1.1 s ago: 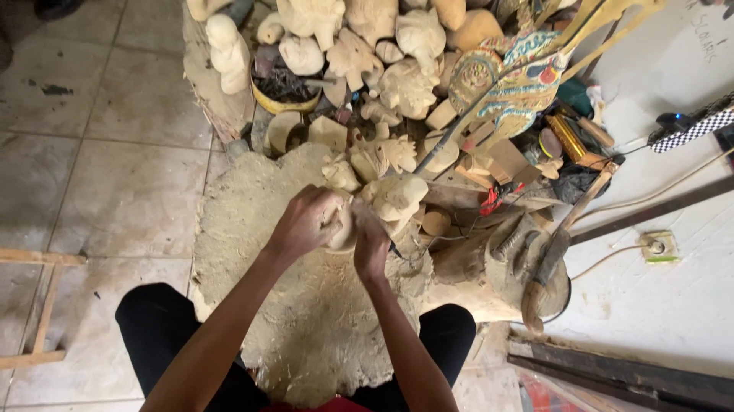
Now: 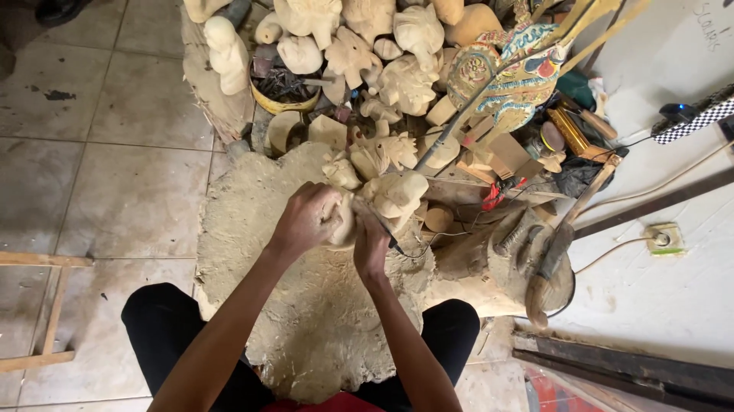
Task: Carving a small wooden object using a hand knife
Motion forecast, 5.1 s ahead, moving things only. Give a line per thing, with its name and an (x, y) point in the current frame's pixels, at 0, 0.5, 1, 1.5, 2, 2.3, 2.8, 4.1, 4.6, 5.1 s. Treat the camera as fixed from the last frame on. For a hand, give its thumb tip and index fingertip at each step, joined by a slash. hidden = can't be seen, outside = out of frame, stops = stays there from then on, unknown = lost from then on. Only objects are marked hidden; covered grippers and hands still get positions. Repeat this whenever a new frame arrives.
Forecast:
small piece of sandpaper: hidden hidden (363, 224) (366, 224) (369, 225) (367, 222) (363, 223) (348, 216) (347, 218) (337, 222)
left hand: (337, 210)/(340, 201) (325, 205)/(326, 195) (344, 208)/(345, 197) (341, 201)/(340, 195) (341, 201)/(342, 197) (341, 201)/(340, 194) (334, 203)/(335, 196) (309, 224)/(308, 198) (331, 236)/(316, 208) (333, 239)/(328, 197)
right hand: (357, 215)/(351, 211) (371, 211)/(364, 204) (362, 222)/(359, 218) (365, 223)/(363, 225) (369, 223)/(366, 224) (366, 220)/(363, 219) (355, 225)/(354, 223) (348, 223)/(348, 223) (342, 225)/(341, 218) (333, 222)/(327, 219)

